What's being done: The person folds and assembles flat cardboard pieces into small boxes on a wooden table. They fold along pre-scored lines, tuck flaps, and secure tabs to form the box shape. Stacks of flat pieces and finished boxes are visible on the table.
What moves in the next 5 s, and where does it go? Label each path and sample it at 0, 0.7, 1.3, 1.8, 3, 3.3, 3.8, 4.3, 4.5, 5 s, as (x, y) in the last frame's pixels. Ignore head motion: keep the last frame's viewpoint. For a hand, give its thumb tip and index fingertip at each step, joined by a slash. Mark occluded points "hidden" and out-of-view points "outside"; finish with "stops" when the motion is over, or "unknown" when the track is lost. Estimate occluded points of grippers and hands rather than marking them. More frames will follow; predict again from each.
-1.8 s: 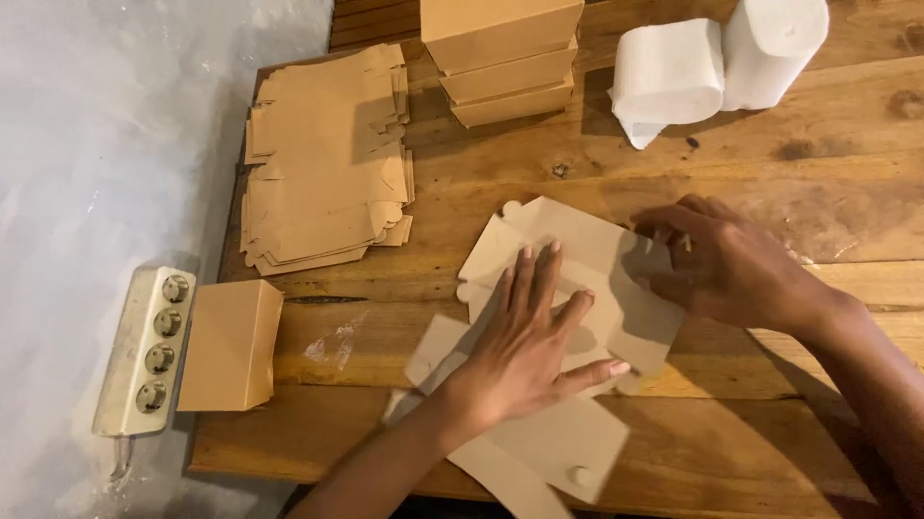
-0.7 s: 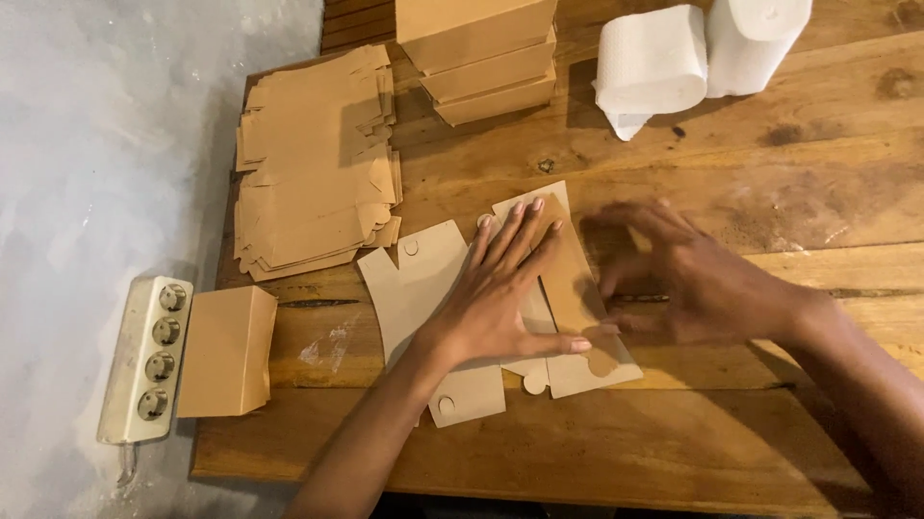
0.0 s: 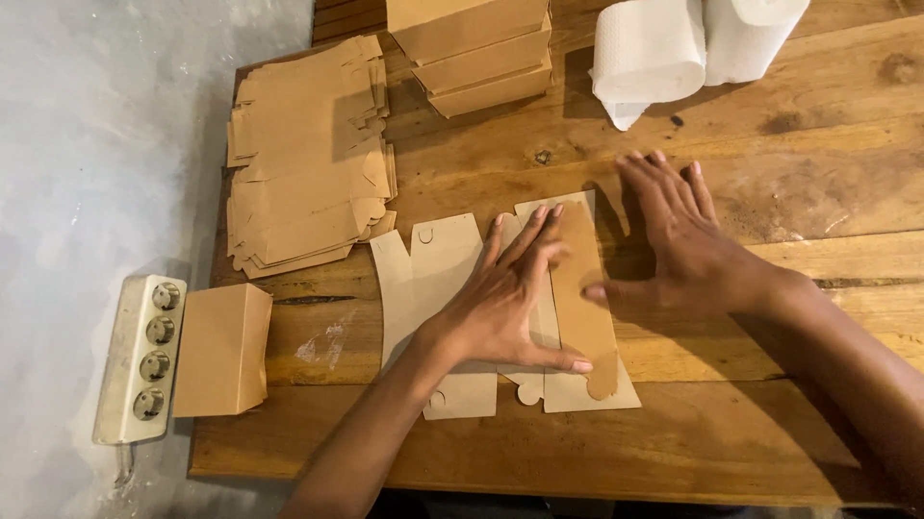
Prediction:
flat die-cut cardboard box blank: (502, 307) (504, 308) (504, 308) (505, 307) (508, 315) (506, 312) (500, 324) (500, 249) (504, 268) (523, 304)
left hand: (586, 376)/(567, 256) (586, 373)/(571, 278) (588, 375)/(572, 281) (590, 373)/(573, 280) (595, 366)/(571, 223) (587, 361)/(566, 223) (500, 261)/(490, 219) (345, 206)/(409, 194) (311, 199)/(361, 190) (595, 340)/(580, 230)
right hand: (589, 304)/(617, 157) (589, 291)/(625, 153) (597, 365)/(602, 185) (590, 253)/(625, 201) (590, 314)/(595, 201) (588, 256)/(596, 196) (610, 318)/(589, 298) (656, 226)/(679, 196) (639, 256)/(652, 233) (670, 275)/(677, 281)

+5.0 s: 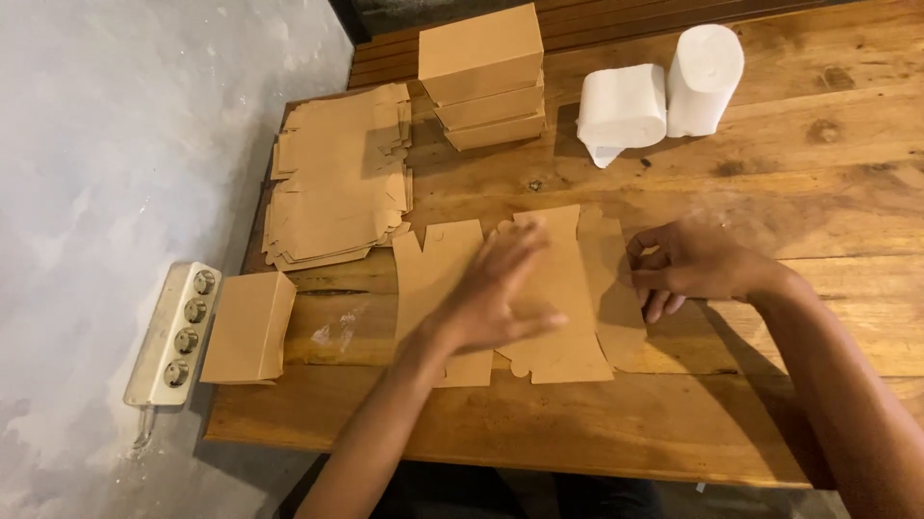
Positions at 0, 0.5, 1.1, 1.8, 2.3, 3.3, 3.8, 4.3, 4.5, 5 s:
right hand: (630, 282)/(637, 287) (576, 315)/(564, 277) (578, 318)/(590, 232) (577, 249)/(600, 208) (579, 306)/(588, 215) (577, 272)/(593, 208) (574, 267)/(590, 206) (574, 336)/(585, 217) (571, 353)/(580, 220) (572, 293)/(592, 204)

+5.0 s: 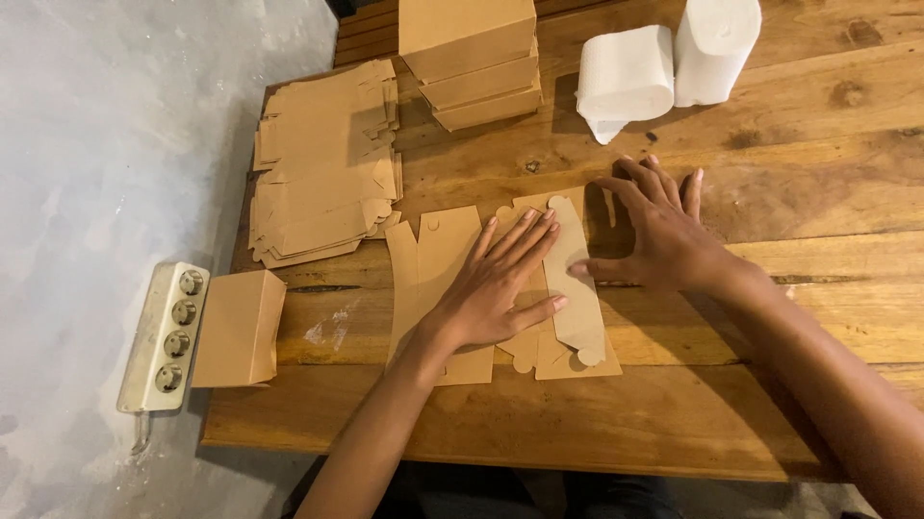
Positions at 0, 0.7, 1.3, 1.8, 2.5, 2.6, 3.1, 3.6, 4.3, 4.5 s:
flat die-cut cardboard box blank: (501, 290) (502, 292) (495, 301) (496, 242) (519, 273) (518, 268) (527, 275) (528, 279) (535, 271) (535, 271)
left hand: (562, 307)/(560, 230) (567, 311)/(552, 218) (508, 254)/(505, 230) (476, 322)/(513, 281) (442, 295)/(402, 243) (473, 354)/(467, 298) (507, 386)/(507, 368) (540, 399)/(534, 361) (649, 424)/(630, 370) (650, 423)/(634, 369)
right hand: (575, 281)/(595, 184) (577, 242)/(602, 182) (564, 298)/(583, 248) (681, 220)/(653, 187) (571, 351)/(523, 338) (607, 344)/(568, 322) (655, 316)/(635, 337) (637, 355)/(599, 325) (638, 337)/(640, 321) (635, 327)/(635, 316)

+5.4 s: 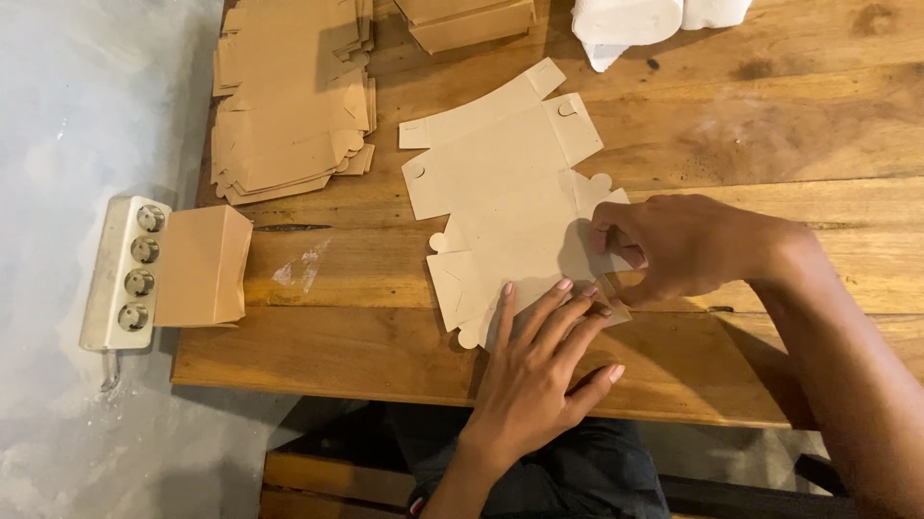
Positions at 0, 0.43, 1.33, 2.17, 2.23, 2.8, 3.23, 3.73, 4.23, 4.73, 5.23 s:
left hand: (621, 369)/(610, 316) (620, 368)/(610, 318) (609, 367)/(598, 331) (485, 356)/(490, 337) (487, 354)/(495, 339) (487, 332)/(483, 312) (486, 356)/(491, 284) (486, 325)/(487, 279) (494, 355)/(491, 254) (490, 334)/(490, 257) (490, 315)/(490, 259)
right hand: (617, 310)/(618, 265) (612, 277)/(616, 260) (619, 320)/(613, 270) (609, 283)/(593, 272) (609, 286)/(593, 274) (520, 318)/(506, 303) (507, 328)/(503, 301) (505, 303)/(495, 291) (497, 289)/(487, 268) stops

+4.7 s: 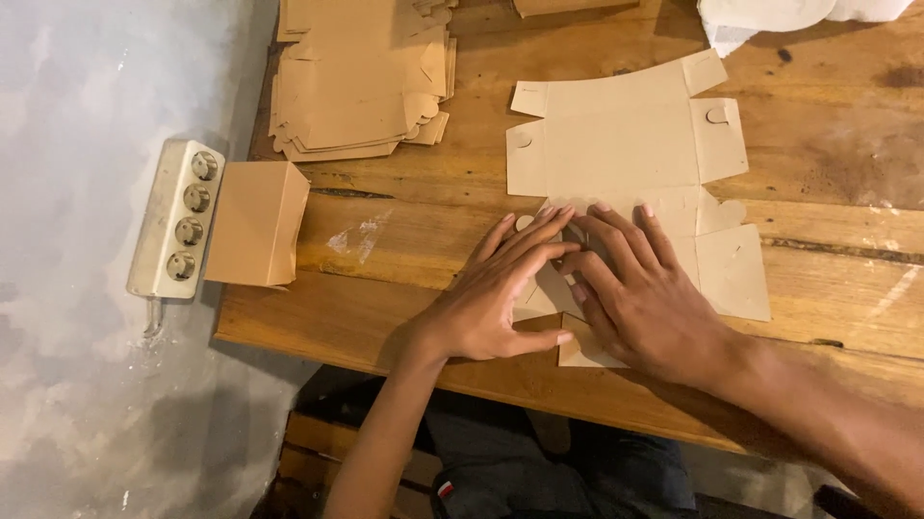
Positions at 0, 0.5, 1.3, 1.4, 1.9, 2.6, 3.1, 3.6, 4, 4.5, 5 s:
flat die-cut cardboard box blank: (627, 206) (628, 207) (627, 219) (624, 219) (623, 234) (626, 208) (632, 213) (603, 221) (604, 208) (612, 214) (593, 222)
left hand: (572, 337)/(579, 253) (573, 317)/(579, 255) (572, 324)/(585, 262) (571, 321)/(585, 264) (548, 365)/(572, 342) (555, 314)/(528, 310) (557, 312)/(550, 310) (590, 333)/(568, 315) (636, 351)/(593, 283) (709, 397)/(669, 301) (676, 415)/(647, 321)
right hand: (579, 289)/(568, 265) (579, 288)/(569, 266) (720, 279)/(657, 273) (723, 295)/(662, 274) (720, 363)/(700, 358) (702, 324)/(740, 313) (714, 308)/(756, 318) (687, 302)/(737, 314) (698, 305)/(690, 293) (716, 314)/(690, 267) (685, 291)/(655, 287)

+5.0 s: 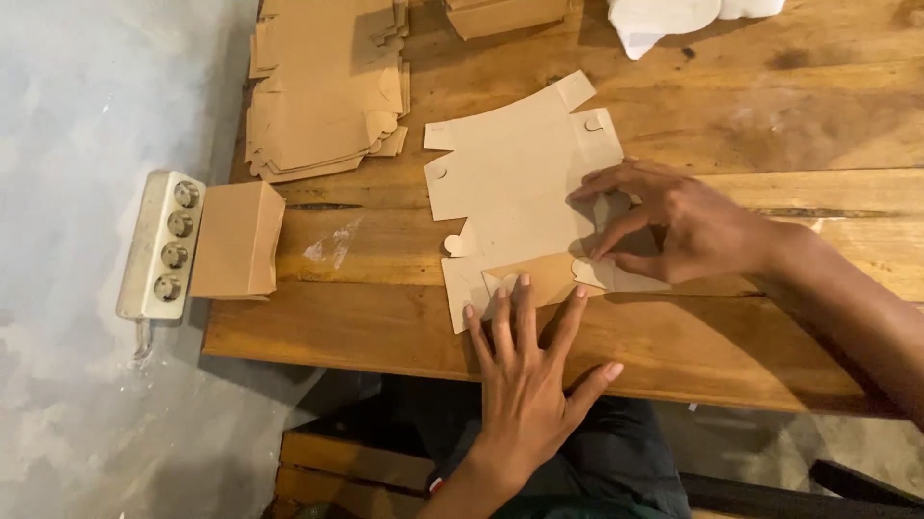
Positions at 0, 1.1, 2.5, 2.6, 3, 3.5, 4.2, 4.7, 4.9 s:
left hand: (616, 367)/(583, 286) (634, 337)/(577, 257) (633, 335)/(578, 258) (633, 335)/(578, 258) (632, 336)/(578, 257) (632, 336)/(578, 258) (632, 336)/(580, 256) (491, 317)/(494, 256) (484, 303)/(493, 254)
right hand: (618, 260)/(592, 259) (599, 251)/(575, 218) (601, 258)/(574, 218) (603, 247)/(577, 215) (601, 245)/(575, 212) (606, 286)/(569, 213) (604, 252)/(574, 215) (560, 316)/(500, 298) (582, 298)/(497, 296)

